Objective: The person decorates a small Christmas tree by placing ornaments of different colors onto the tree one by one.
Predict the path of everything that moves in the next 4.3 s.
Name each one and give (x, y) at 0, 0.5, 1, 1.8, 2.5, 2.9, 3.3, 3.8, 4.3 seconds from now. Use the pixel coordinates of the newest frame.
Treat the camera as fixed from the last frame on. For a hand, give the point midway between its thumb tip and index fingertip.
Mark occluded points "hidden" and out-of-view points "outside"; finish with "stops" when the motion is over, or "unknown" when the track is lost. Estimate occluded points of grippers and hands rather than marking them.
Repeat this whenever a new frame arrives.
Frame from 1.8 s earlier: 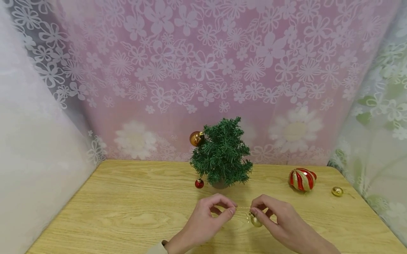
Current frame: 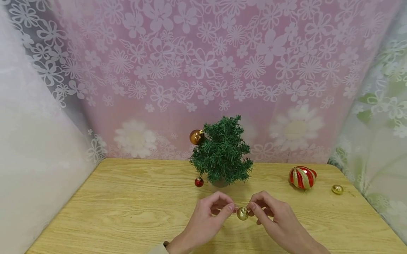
small gold ball ornament: (242, 214) (242, 215) (240, 214) (239, 204) (234, 194) (232, 185) (232, 177) (233, 167) (231, 163)
left hand: (239, 205) (239, 205) (239, 204) (236, 195) (233, 183) (231, 172) (228, 163) (227, 150) (224, 146)
right hand: (253, 205) (253, 205) (253, 205) (250, 195) (249, 183) (247, 174) (245, 164) (241, 152) (239, 148)

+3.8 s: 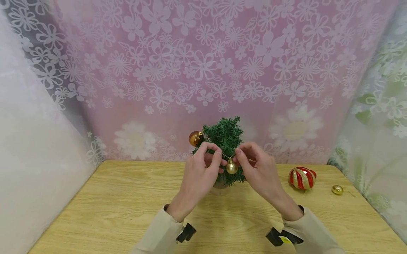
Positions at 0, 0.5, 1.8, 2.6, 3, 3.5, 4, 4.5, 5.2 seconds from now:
small gold ball ornament: (232, 168) (230, 164) (229, 171) (226, 173) (221, 175) (219, 175) (217, 175) (207, 171) (202, 168)
left hand: (226, 151) (223, 147) (230, 154) (227, 155) (224, 156) (222, 156) (221, 156) (217, 154) (215, 151)
right hand: (240, 153) (238, 150) (274, 165) (295, 174) (296, 173) (297, 172) (300, 171) (299, 172) (296, 169)

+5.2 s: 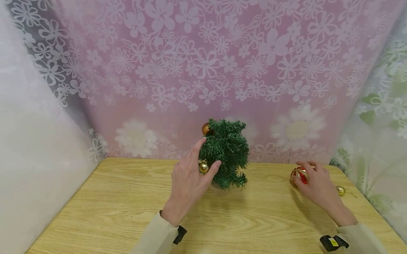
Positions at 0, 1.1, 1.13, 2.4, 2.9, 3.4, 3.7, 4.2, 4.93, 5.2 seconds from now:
large red and gold striped ornament: (301, 177) (302, 180) (302, 180) (301, 180) (299, 178) (295, 176) (292, 175) (288, 174) (284, 172) (281, 172)
right hand: (298, 170) (300, 180) (300, 180) (300, 177) (300, 175) (299, 172) (298, 170) (296, 169) (294, 169) (292, 170)

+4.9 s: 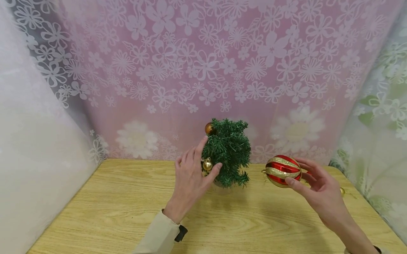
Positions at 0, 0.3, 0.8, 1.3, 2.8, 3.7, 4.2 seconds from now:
large red and gold striped ornament: (283, 171) (280, 171) (274, 174) (266, 181) (262, 190) (262, 207) (264, 210)
left hand: (218, 151) (218, 151) (231, 170) (246, 182) (240, 184) (245, 191) (249, 196)
right hand: (294, 170) (291, 170) (286, 172) (278, 177) (267, 179) (254, 202) (254, 201)

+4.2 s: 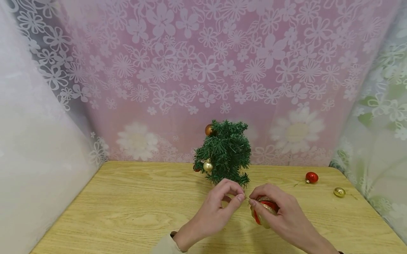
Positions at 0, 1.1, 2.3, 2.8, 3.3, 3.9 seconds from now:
large red and gold striped ornament: (264, 210) (248, 219) (247, 205) (251, 198) (257, 190) (258, 186)
left hand: (249, 196) (247, 199) (244, 185) (245, 173) (249, 165) (249, 163)
right hand: (254, 201) (255, 199) (253, 187) (253, 173) (255, 164) (254, 161)

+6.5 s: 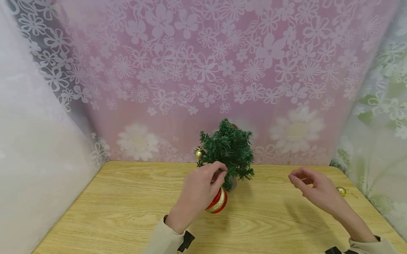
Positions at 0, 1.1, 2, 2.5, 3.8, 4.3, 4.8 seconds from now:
large red and gold striped ornament: (215, 200) (200, 192) (197, 185) (190, 175) (192, 170) (190, 167) (190, 167)
left hand: (231, 173) (220, 171) (215, 168) (206, 164) (205, 159) (206, 158) (204, 155)
right hand: (292, 178) (305, 179) (317, 177) (322, 176) (314, 179) (310, 183) (309, 182)

